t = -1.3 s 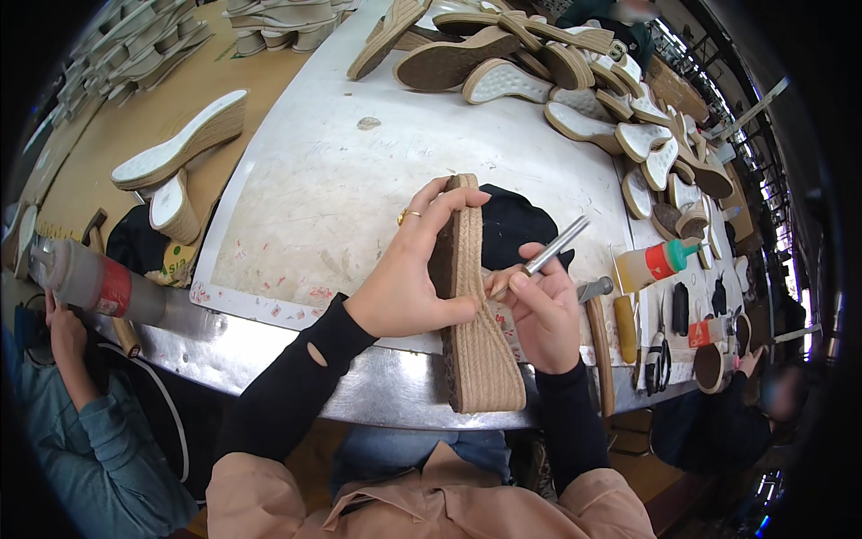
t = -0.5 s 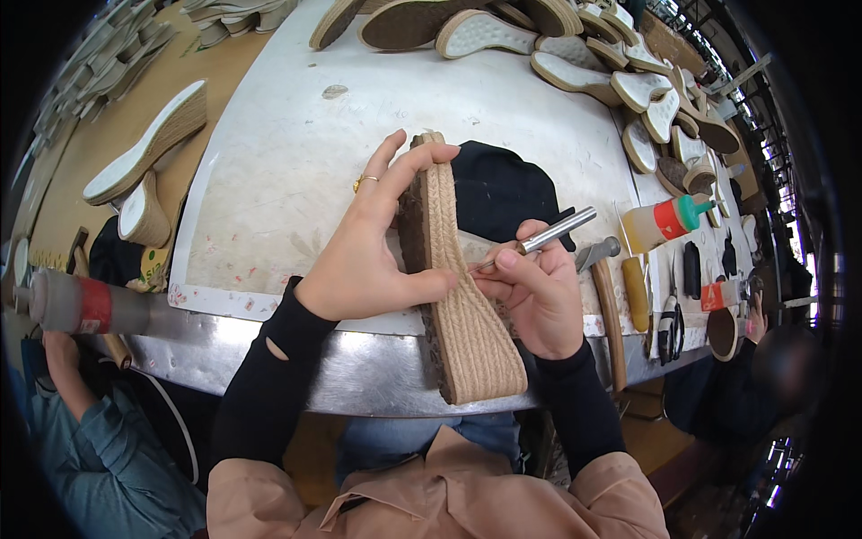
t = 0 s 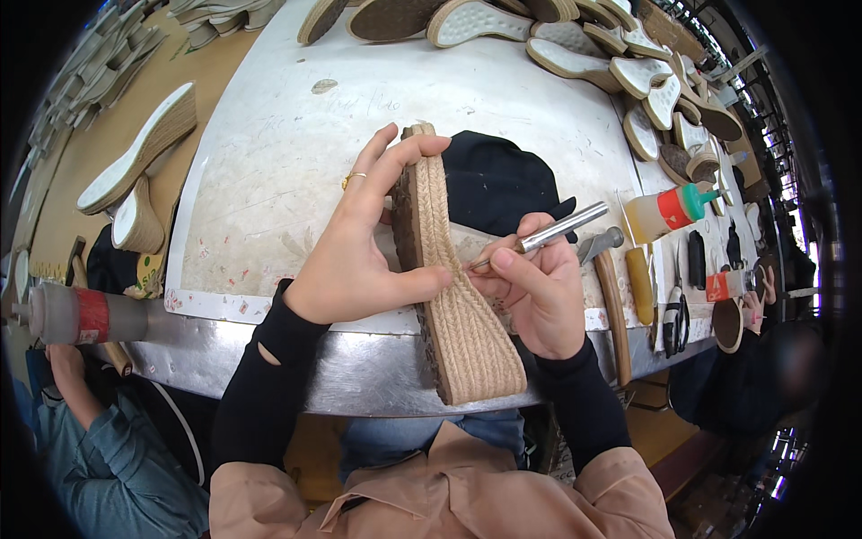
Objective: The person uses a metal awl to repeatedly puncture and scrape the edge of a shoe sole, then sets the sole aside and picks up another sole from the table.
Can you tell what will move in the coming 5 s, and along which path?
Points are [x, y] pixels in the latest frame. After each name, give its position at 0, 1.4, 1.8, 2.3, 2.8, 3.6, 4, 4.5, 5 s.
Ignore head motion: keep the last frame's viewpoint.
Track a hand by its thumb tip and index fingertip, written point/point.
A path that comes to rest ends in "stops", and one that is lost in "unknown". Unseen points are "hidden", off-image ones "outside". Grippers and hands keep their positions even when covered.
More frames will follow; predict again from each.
jute-wrapped wedge sole: [447, 269] [452, 287] [445, 268] [438, 268] stops
metal awl: [545, 236] [542, 254] [585, 309] [547, 358] [533, 372] [533, 368] [535, 373] [546, 361] [563, 326]
left hand: [443, 274]/[442, 148] [457, 298]/[447, 162] [436, 257]/[431, 147] [436, 258]/[425, 147] [446, 272]/[430, 152] [441, 270]/[417, 151] [436, 266]/[415, 142] [447, 268]/[422, 152] [442, 266]/[424, 145]
right hand: [505, 251]/[519, 229] [531, 249]/[538, 236] [522, 288]/[552, 276] [479, 306]/[502, 312] [478, 301]/[501, 314] [473, 296]/[503, 316] [468, 291]/[503, 314] [474, 283]/[499, 302] [472, 277]/[506, 293]

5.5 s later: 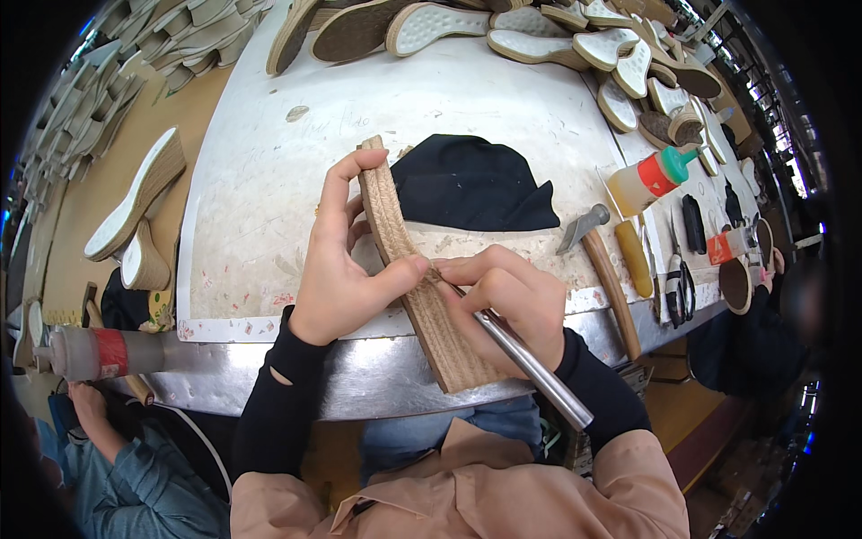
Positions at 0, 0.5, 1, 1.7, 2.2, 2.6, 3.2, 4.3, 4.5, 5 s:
metal awl: [519, 356] [513, 360] [524, 354] [537, 340] [547, 311] [546, 301] [535, 341] [535, 352] stops
right hand: [446, 290]/[474, 305] [443, 290]/[472, 307] [447, 287]/[476, 302] [448, 281]/[476, 293] [451, 277]/[487, 285] [451, 271]/[486, 283] [448, 283]/[477, 296] [451, 293]/[480, 305] [450, 288]/[477, 299] [454, 286]/[477, 296]

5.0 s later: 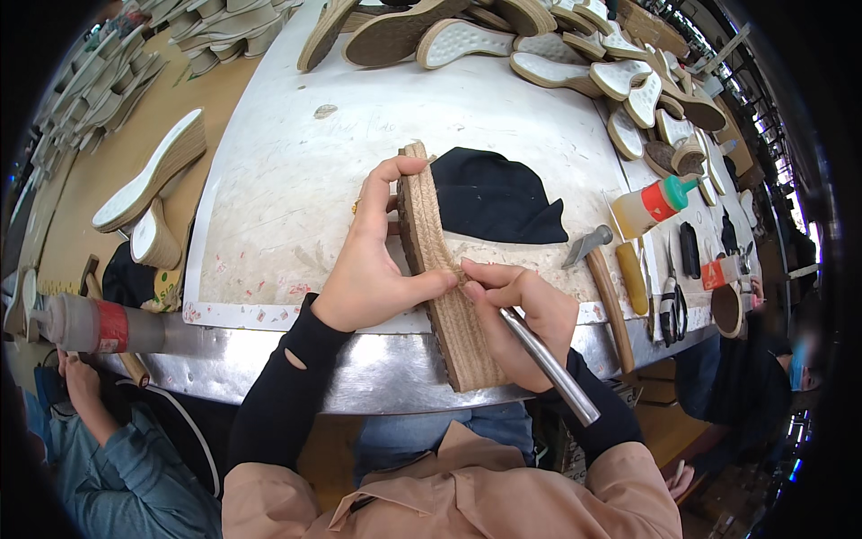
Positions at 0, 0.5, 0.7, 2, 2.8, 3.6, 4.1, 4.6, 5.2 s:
metal awl: [537, 352] [556, 330] [566, 298] [552, 272] [555, 290] [564, 300] [565, 280] [560, 258] [566, 257]
left hand: [450, 278]/[417, 163] [452, 278]/[419, 164] [453, 282]/[418, 164] [446, 284]/[410, 164] [443, 280]/[415, 163] [444, 279]/[413, 158] [451, 285]/[408, 154] stops
right hand: [470, 289]/[491, 300] [476, 285]/[500, 293] [483, 275]/[508, 283] [468, 274]/[493, 271] [468, 282]/[497, 284] [472, 286]/[497, 287] [476, 274]/[498, 273] [476, 264]/[497, 262] [482, 264]/[504, 261]

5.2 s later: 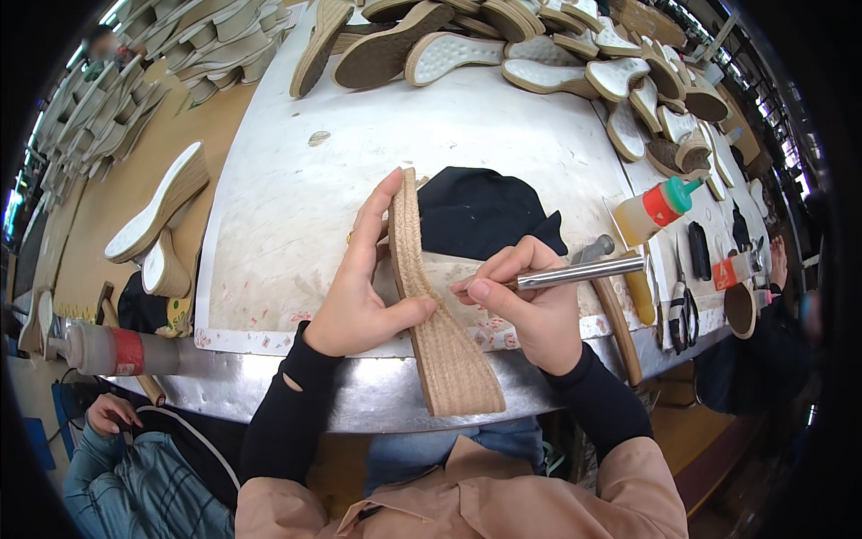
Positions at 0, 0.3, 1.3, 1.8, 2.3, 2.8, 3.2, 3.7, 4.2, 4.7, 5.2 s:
jute-wrapped wedge sole: [419, 294] [422, 299] [422, 298] [428, 298] [440, 303] [456, 322] [427, 324] [399, 315] stops
metal awl: [558, 276] [562, 279] [504, 335] [538, 299] [579, 277] [586, 296] [558, 339] [537, 370] [538, 361] [526, 394] [522, 409]
left hand: [432, 304]/[394, 177] [421, 303]/[402, 178] [423, 307]/[399, 180] [440, 316]/[424, 197] [464, 332]/[427, 213] [422, 357]/[472, 268] [416, 339]/[420, 322] [417, 332]/[412, 341] stops
right hand: [472, 288]/[494, 283] [473, 253]/[476, 255] [451, 305]/[486, 301] [468, 273]/[474, 270] [501, 286]/[510, 277] [490, 320]/[502, 310] [470, 334]/[479, 325] [458, 348]/[466, 349] [457, 347]/[468, 346] [456, 353]/[467, 358] [457, 359]/[462, 366]

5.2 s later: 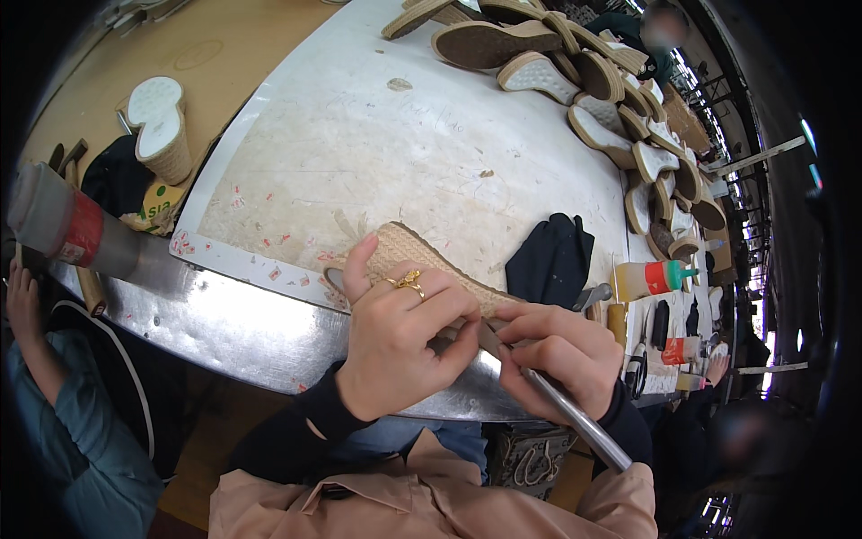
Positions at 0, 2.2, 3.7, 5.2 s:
jute-wrapped wedge sole: [454, 288] [473, 313] [457, 303] [461, 301]
metal awl: [564, 406] [581, 263] [593, 296] [596, 271]
black cloth: [551, 261] [565, 243] [578, 247] [598, 241]
right hand: [502, 351]/[520, 357] [510, 298]/[528, 277] [511, 318]/[540, 299] [519, 295]/[539, 275]

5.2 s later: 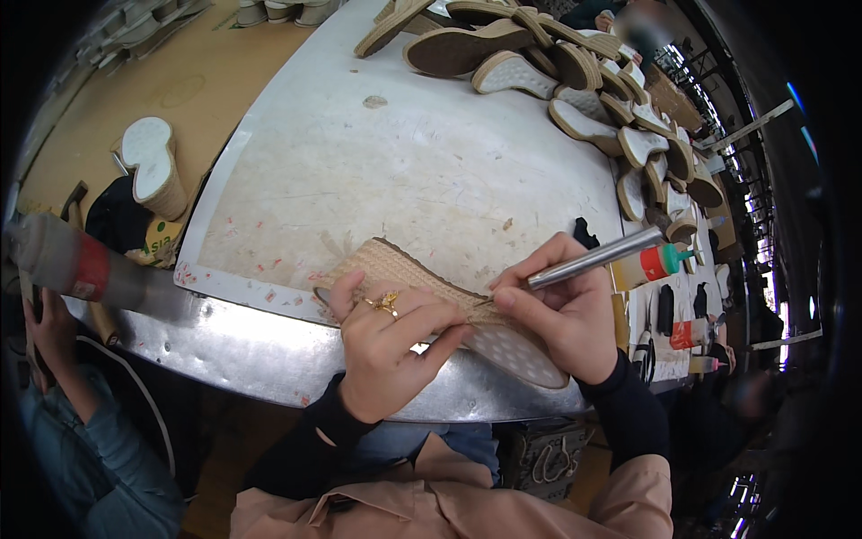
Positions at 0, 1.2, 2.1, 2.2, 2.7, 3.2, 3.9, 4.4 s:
jute-wrapped wedge sole: [447, 307] [448, 274] [462, 287] [463, 288] [464, 285] [461, 283] [467, 284] [469, 284]
metal awl: [576, 265] [576, 251] [539, 332] [536, 334] [532, 335] [541, 326] [547, 306] [550, 319]
black cloth: [585, 234] [585, 280] stops
left hand: [459, 325]/[453, 323] [463, 320]/[436, 187] [467, 312]/[488, 171] [469, 313]/[489, 171] [470, 309]/[488, 176] [469, 303]/[473, 168] [471, 299]/[484, 174] [470, 299]/[487, 174]
right hand: [501, 297]/[520, 275] [527, 253]/[537, 245] [482, 298]/[499, 295] [485, 297]/[502, 297] [484, 296]/[504, 297] [483, 299]/[504, 291] [487, 287]/[509, 276] [490, 291]/[514, 281]

